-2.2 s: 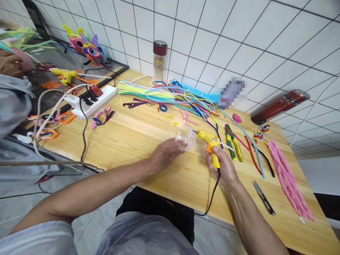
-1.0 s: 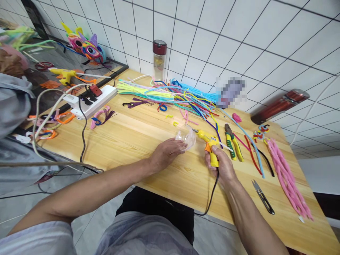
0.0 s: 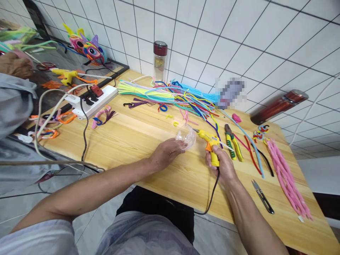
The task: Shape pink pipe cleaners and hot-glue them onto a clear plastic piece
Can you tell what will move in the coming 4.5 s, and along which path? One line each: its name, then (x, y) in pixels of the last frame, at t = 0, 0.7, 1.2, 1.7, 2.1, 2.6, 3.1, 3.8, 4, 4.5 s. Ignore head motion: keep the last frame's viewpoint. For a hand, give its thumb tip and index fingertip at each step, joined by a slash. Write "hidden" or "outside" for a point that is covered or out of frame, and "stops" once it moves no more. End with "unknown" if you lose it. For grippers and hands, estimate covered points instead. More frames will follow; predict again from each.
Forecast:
left hand: (184, 151)/(187, 148) (183, 150)/(182, 152) (185, 151)/(181, 155) (186, 152)/(181, 156) (185, 152)/(180, 155) (185, 152)/(181, 156) (186, 153)/(184, 155) (185, 155)/(188, 152) stops

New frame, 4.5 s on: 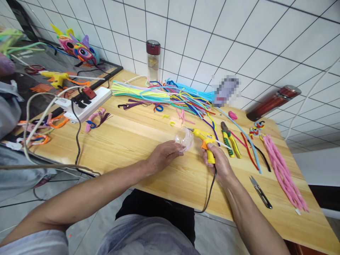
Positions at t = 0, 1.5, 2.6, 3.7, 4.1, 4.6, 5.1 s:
left hand: (182, 154)/(185, 151) (183, 153)/(185, 151) (183, 153)/(184, 152) (183, 153)/(184, 153) (183, 153)/(184, 153) (182, 151)/(178, 155) (182, 150)/(181, 153)

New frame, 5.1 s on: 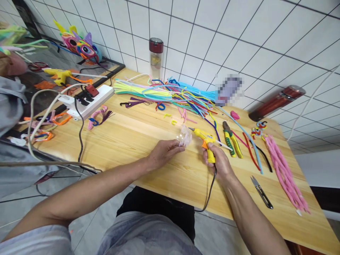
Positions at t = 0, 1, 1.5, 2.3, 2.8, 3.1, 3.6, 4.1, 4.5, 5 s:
left hand: (184, 149)/(182, 151) (184, 149)/(182, 151) (179, 147)/(182, 147) (182, 146)/(183, 148) (182, 151)/(184, 147) (181, 148)/(184, 149) (180, 144)/(185, 142) stops

